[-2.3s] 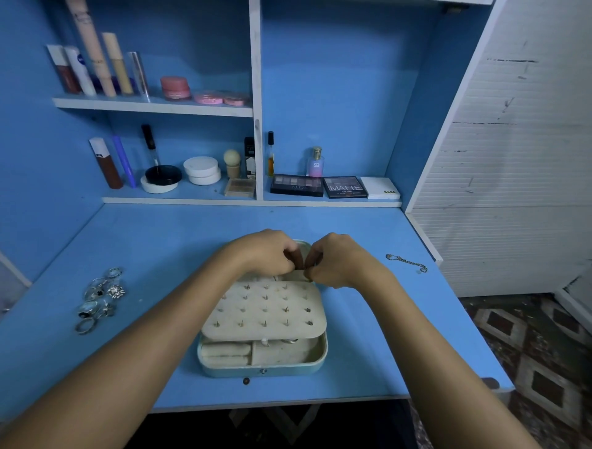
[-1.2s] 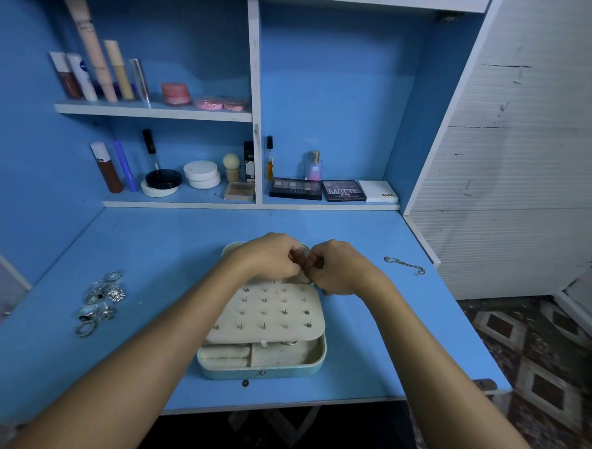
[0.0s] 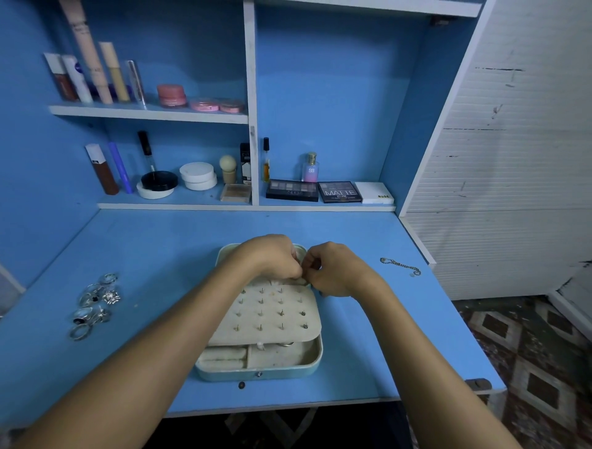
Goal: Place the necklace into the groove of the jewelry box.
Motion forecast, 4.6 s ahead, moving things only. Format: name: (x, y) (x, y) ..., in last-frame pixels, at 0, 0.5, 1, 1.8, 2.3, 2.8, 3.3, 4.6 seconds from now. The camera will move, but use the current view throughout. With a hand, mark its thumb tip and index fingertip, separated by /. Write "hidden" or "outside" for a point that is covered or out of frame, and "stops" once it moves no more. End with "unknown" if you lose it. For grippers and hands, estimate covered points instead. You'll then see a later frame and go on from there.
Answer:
dark metal chain necklace: (401, 266) (401, 266) (401, 266) (401, 266) (402, 260) (401, 263) (399, 264) (348, 240)
left hand: (292, 271)/(291, 273) (290, 271)/(298, 267) (294, 261)/(300, 264) (375, 251)/(379, 252) (382, 254)/(385, 257) (378, 261)/(373, 258) (373, 258)/(371, 262) (339, 207)/(340, 215)
right hand: (310, 269)/(305, 275) (308, 268)/(304, 274) (313, 262)/(307, 268) (411, 252)/(403, 256) (411, 264)/(402, 266) (410, 266)/(407, 270) (400, 266)/(404, 275) (366, 211)/(351, 206)

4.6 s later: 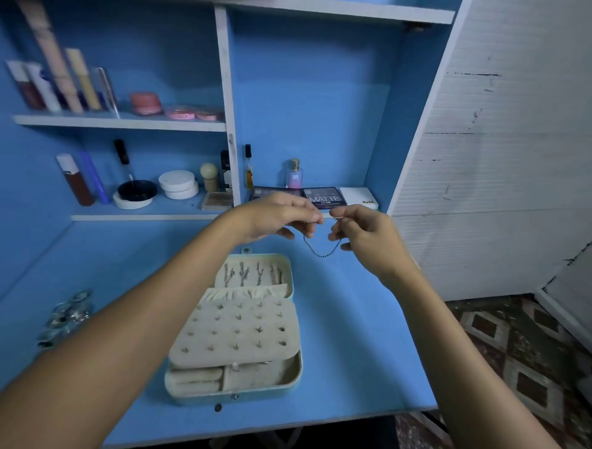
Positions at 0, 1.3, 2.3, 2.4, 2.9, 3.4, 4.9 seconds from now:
dark metal chain necklace: (322, 254) (256, 268) (259, 271) (257, 270) (255, 272) (257, 277) (268, 274)
left hand: (318, 216)/(319, 225) (238, 254)/(256, 255) (240, 267)/(258, 268) (241, 267)/(256, 254) (250, 266)/(253, 257) (246, 278)/(260, 273) (254, 275)/(258, 288)
right hand: (346, 219)/(331, 215) (271, 250)/(271, 256) (277, 268)/(270, 269) (276, 266)/(269, 264) (273, 261)/(259, 255) (280, 276)/(263, 276) (281, 277)/(281, 287)

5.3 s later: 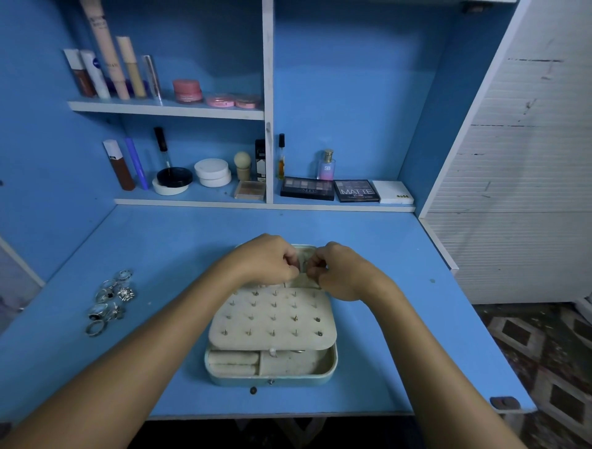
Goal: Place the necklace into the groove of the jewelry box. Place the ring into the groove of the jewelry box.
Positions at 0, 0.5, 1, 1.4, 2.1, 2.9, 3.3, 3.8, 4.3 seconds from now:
dark metal chain necklace: (303, 265) (291, 264) (291, 264) (291, 264) (291, 264) hidden hidden hidden hidden
cream earring panel of the jewelry box: (273, 318) (273, 318) (275, 320) (275, 320) (276, 299) (275, 257) (275, 263) (272, 265) (269, 261)
left hand: (292, 268)/(296, 279) (261, 262)/(266, 262) (222, 294)/(228, 293) (218, 301)/(228, 298) (217, 295)/(223, 288) (224, 268)/(233, 259) (226, 270)/(231, 263) (222, 272)/(230, 269) (142, 265)/(147, 263)
right hand: (316, 270)/(311, 280) (314, 267)/(312, 269) (336, 301)/(326, 304) (335, 306)/(327, 305) (335, 296)/(329, 295) (323, 263)/(319, 265) (323, 266)/(319, 266) (316, 258)/(311, 259) (223, 245)/(218, 243)

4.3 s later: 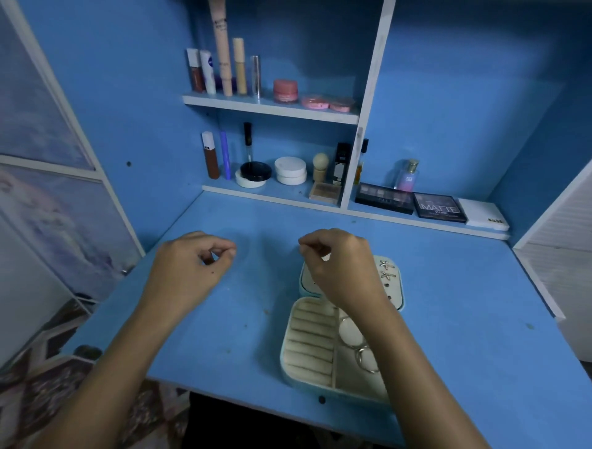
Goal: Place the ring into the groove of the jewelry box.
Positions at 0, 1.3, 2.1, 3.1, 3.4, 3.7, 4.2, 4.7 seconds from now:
silver flower ring: hidden (206, 280) (300, 266) (332, 297) (330, 304) (329, 309) (324, 315) hidden
ornate silver ring: hidden (197, 293) (267, 275) (301, 301) (305, 305) (306, 307) (311, 312) (309, 313)
left hand: (229, 253)/(235, 253) (209, 292)/(202, 296) (267, 287)/(267, 280) (299, 312)/(311, 296) (300, 316)/(311, 300) (305, 314)/(315, 306) (306, 319)/(312, 311) (306, 317)/(311, 313)
right hand: (304, 247)/(300, 244) (214, 278)/(209, 279) (295, 276)/(302, 271) (333, 306)/(323, 288) (332, 315)/(328, 295) (327, 317)/(318, 300) (325, 319)/(324, 315) (326, 319)/(325, 325)

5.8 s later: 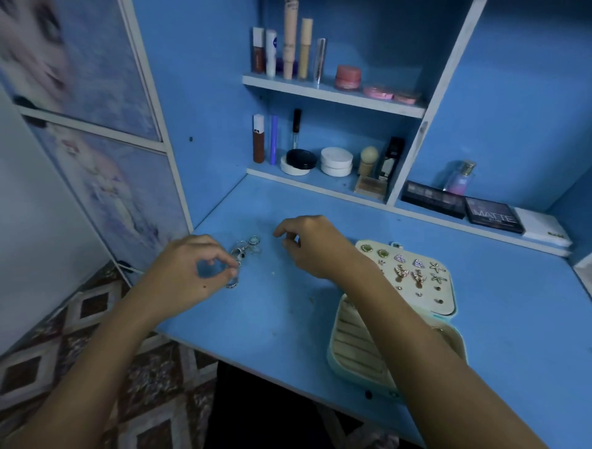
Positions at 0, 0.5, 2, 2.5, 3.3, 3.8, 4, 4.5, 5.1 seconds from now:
silver band ring: (231, 281) (230, 282) (340, 292) (353, 316) (358, 326) (358, 325) (358, 325) (354, 323) (350, 321)
silver ring with small setting: (253, 241) (254, 243) (369, 265) (371, 314) (367, 329) (366, 326) (364, 327) (366, 328) (371, 329)
left hand: (241, 273)/(236, 272) (235, 291)/(231, 283) (342, 298)/(343, 294) (357, 319)/(360, 310) (357, 324)/(363, 321) (356, 325)/(361, 322) (356, 324)/(358, 326) (354, 323)/(359, 326) (336, 307)/(340, 306)
right hand: (288, 237)/(276, 233) (267, 241)/(254, 242) (369, 272)/(371, 271) (375, 318)/(370, 308) (372, 332)/(360, 321) (370, 332)/(367, 329) (372, 334)/(366, 331) (375, 328)/(368, 332) (380, 310)/(367, 312)

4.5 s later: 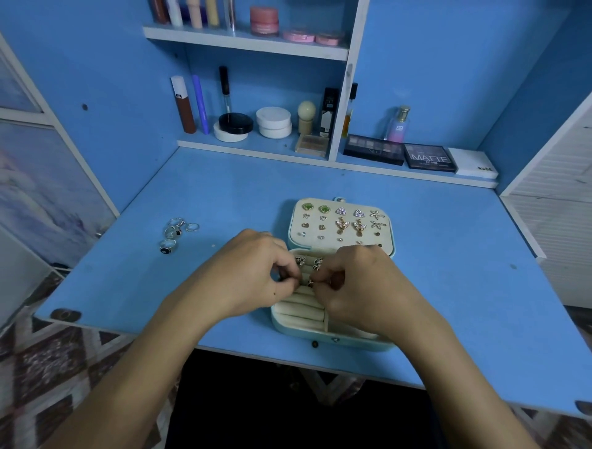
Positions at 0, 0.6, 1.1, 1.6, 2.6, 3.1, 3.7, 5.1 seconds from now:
silver ring with black stone: (167, 246) (167, 246) (167, 246) (165, 247) (172, 244) (210, 228) (280, 235) (290, 284)
chunky silver ring: (172, 232) (172, 232) (172, 232) (172, 232) (183, 222) (259, 197) (325, 217) (310, 287)
left hand: (296, 280)/(301, 282) (275, 267)/(278, 265) (185, 246)/(188, 238) (170, 259)/(171, 244) (172, 249)/(170, 248) (214, 240)/(212, 234) (278, 245)/(286, 235) (291, 288)/(297, 276)
right hand: (316, 281)/(311, 286) (319, 263)/(307, 266) (233, 218)/(223, 221) (200, 226)/(171, 222) (190, 218)/(181, 216) (253, 202)/(258, 198) (313, 222)/(317, 212) (312, 293)/(306, 278)

